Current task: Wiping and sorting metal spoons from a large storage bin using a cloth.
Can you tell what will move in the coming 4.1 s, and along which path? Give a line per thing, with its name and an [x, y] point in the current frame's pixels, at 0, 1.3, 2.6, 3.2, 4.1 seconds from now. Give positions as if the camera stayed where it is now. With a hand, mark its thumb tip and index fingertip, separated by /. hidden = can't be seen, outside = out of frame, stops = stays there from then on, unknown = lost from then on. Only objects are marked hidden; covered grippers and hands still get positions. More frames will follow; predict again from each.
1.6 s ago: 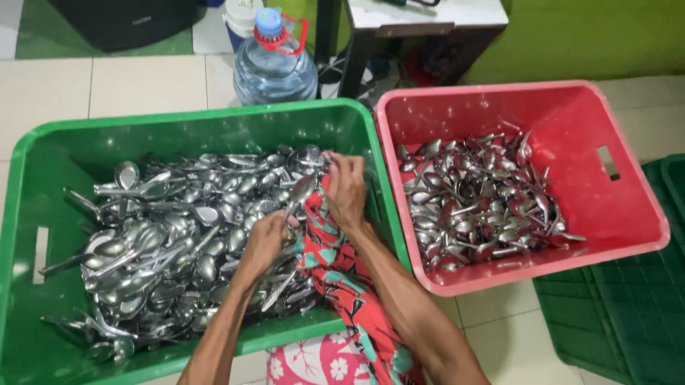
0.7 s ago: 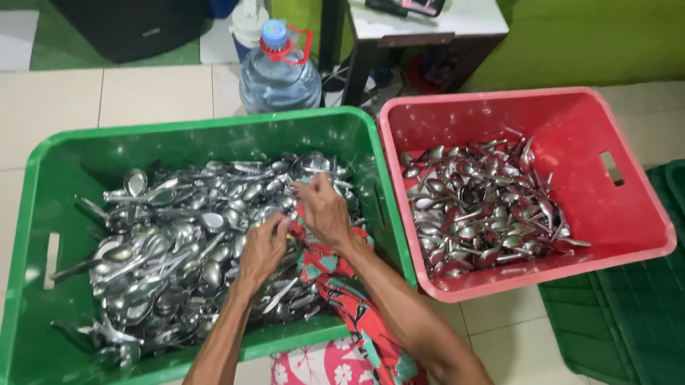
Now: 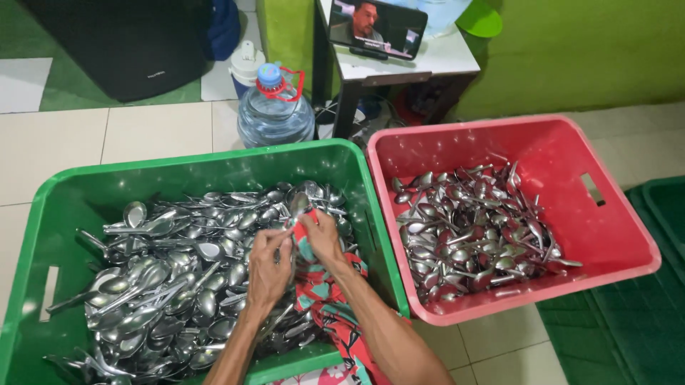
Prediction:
red and teal patterned cloth: [330, 294] [341, 291] [342, 284] [334, 302] [342, 302]
metal spoon: [296, 212] [261, 225] [259, 230] [265, 212] hidden
left hand: [285, 242]/[293, 231] [250, 205]/[268, 208] [245, 215]/[258, 216] [266, 223]/[280, 224] [328, 211]/[344, 202]
right hand: [299, 218]/[301, 229] [268, 246]/[260, 239] [259, 255]/[261, 242] [300, 226]/[290, 206] [279, 255]/[285, 249]

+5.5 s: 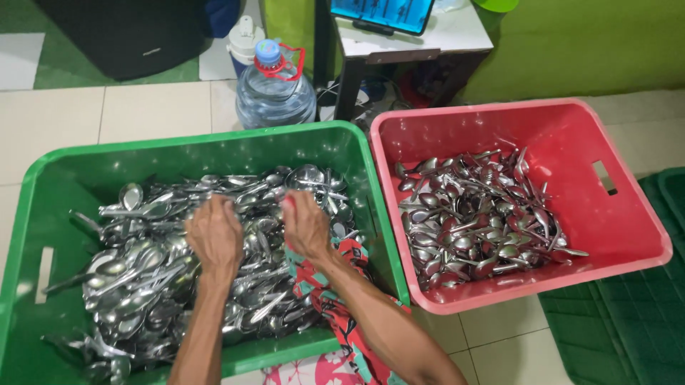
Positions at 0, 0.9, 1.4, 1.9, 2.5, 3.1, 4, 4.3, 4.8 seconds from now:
red and teal patterned cloth: [334, 287] [334, 303] [349, 300] [343, 312] [343, 315] [342, 316] [333, 306] [328, 295] [353, 282]
metal spoon: hidden [264, 220] [265, 246] [284, 235] [288, 231] [282, 238] [295, 273] [275, 255] [253, 241]
left hand: [227, 204]/[227, 205] [269, 222]/[262, 218] [249, 235]/[267, 236] [281, 238]/[286, 245] [284, 246]/[291, 253] [282, 244]/[289, 246] [277, 237]/[292, 227] [249, 230]/[265, 222] [238, 230]/[249, 218]
right hand: [287, 202]/[284, 196] [288, 240]/[295, 237] [279, 255]/[288, 262] [290, 239]/[283, 228] [293, 232]/[290, 224] [292, 229]/[282, 221] [280, 243]/[290, 257] [308, 222]/[305, 227] [272, 260]/[268, 247]

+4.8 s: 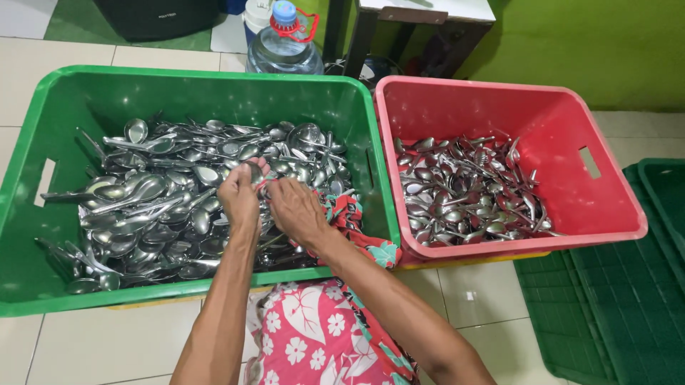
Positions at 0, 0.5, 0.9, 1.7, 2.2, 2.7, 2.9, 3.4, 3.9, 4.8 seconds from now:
red and teal patterned cloth: [349, 230] [353, 233] [347, 232] [343, 233] [353, 236] [351, 232] [348, 235] [330, 251] [334, 252] [346, 235]
metal spoon: [257, 180] [200, 181] hidden hidden hidden hidden hidden hidden hidden hidden
metal soup spoon: hidden hidden hidden hidden [252, 182] [259, 190] [265, 174] [261, 168] [281, 184] [266, 156]
left hand: [244, 166]/[256, 158] [166, 159]/[178, 153] [316, 149]/[314, 134] [232, 233]/[231, 211] [241, 195]/[244, 193] [251, 190]/[259, 186] [244, 169]/[256, 171] [258, 183]/[266, 183] [276, 192]/[284, 187] [244, 157]/[263, 147]
right hand: [274, 201]/[271, 188] [273, 234]/[278, 230] [273, 227]/[278, 231] [273, 245]/[275, 244] [283, 198]/[284, 196] [280, 204]/[272, 189] [281, 192]/[283, 193] [300, 171]/[296, 150] [289, 173]/[290, 173] [265, 192]/[261, 194]

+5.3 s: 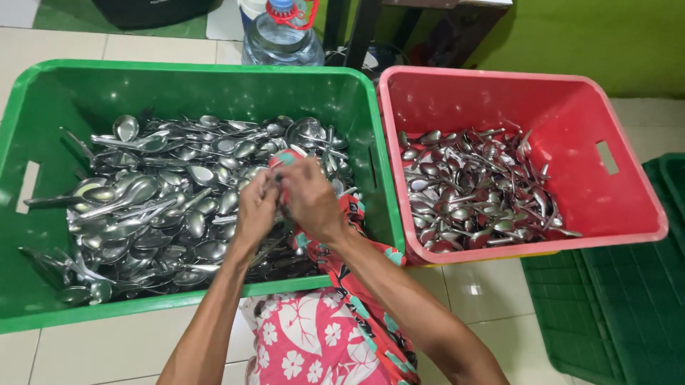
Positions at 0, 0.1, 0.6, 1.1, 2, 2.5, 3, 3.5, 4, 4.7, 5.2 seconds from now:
red and teal patterned cloth: [342, 262] [340, 260] [339, 260] [339, 258] [352, 234] [328, 253] [339, 261] [333, 256] [325, 256] [342, 252] [333, 260]
metal soup spoon: [277, 180] [281, 187] [291, 179] [287, 198] [236, 185] [276, 171] [271, 180] [277, 183] [277, 188] [272, 186] [271, 185]
left hand: [277, 190]/[287, 182] [284, 191]/[291, 198] [289, 197]/[294, 189] [282, 163]/[302, 155] [217, 160]/[229, 159] [256, 162]/[252, 165] [272, 175]/[270, 168] [285, 180]/[284, 171] [281, 184]/[282, 176] [278, 188]/[280, 182] [278, 182]/[279, 180]
right hand: [284, 178]/[279, 171] [297, 165]/[292, 161] [295, 171]/[305, 176] [289, 184]/[289, 188] [267, 229]/[260, 215] [306, 181]/[314, 176] [286, 194]/[275, 172] [308, 187]/[302, 167] [303, 193]/[295, 177] [286, 196]/[275, 179] [291, 191]/[278, 174]

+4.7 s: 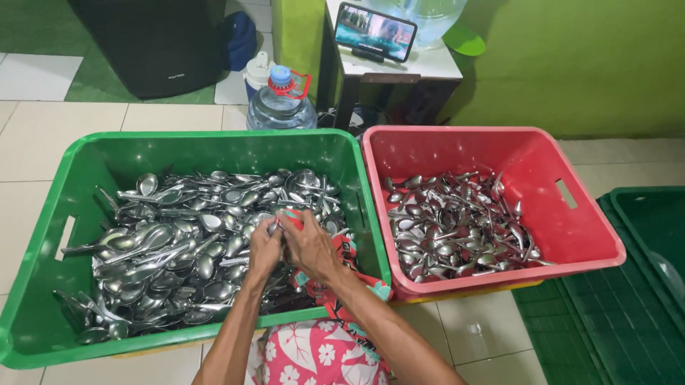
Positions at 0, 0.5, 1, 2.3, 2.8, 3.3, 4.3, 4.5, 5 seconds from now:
metal soup spoon: [275, 226] [274, 224] [307, 222] [284, 221] [290, 220] [297, 215] [298, 218] [298, 219] [290, 219]
left hand: [280, 228]/[282, 222] [280, 223]/[281, 221] [300, 234]/[302, 231] [277, 233]/[282, 231] [278, 236]/[284, 229] [279, 235]/[286, 230] [282, 233]/[289, 232] [284, 232]/[290, 231] [283, 227]/[291, 228]
right hand: [288, 233]/[279, 219] [292, 228]/[281, 214] [325, 216]/[318, 217] [297, 228]/[287, 221] [289, 236]/[285, 226] [291, 235]/[288, 226] [298, 228]/[299, 220] [298, 229]/[297, 221] [302, 213]/[305, 219]

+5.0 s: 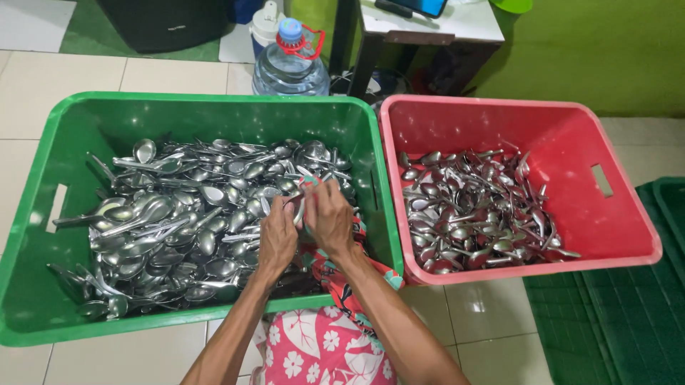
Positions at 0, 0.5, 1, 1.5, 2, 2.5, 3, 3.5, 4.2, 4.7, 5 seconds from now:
red and teal patterned cloth: [340, 276] [333, 265] [338, 279] [334, 272] [328, 266] [351, 250] [336, 275] [353, 258] [337, 278] [348, 253] [352, 252]
metal soup spoon: [296, 197] [306, 197] [295, 208] [274, 208] [257, 202] [270, 225] [267, 230] [275, 216] [278, 207] [223, 194] [401, 136]
left hand: [289, 204]/[298, 206] [290, 208]/[295, 206] [283, 213]/[287, 210] [269, 198]/[270, 202] [241, 185]/[247, 173] [250, 188]/[272, 179] [260, 195]/[258, 193] [271, 195]/[293, 193] [266, 198]/[266, 197] [200, 188]/[205, 185] [324, 151]/[331, 136]
right hand: [310, 191]/[313, 197] [331, 185]/[330, 181] [307, 215]/[304, 207] [307, 214]/[304, 206] [303, 204]/[301, 193] [287, 233]/[264, 224] [311, 211]/[298, 196] [284, 221]/[271, 210] [298, 214]/[308, 213] [298, 241]/[296, 241] [296, 248]/[297, 249]

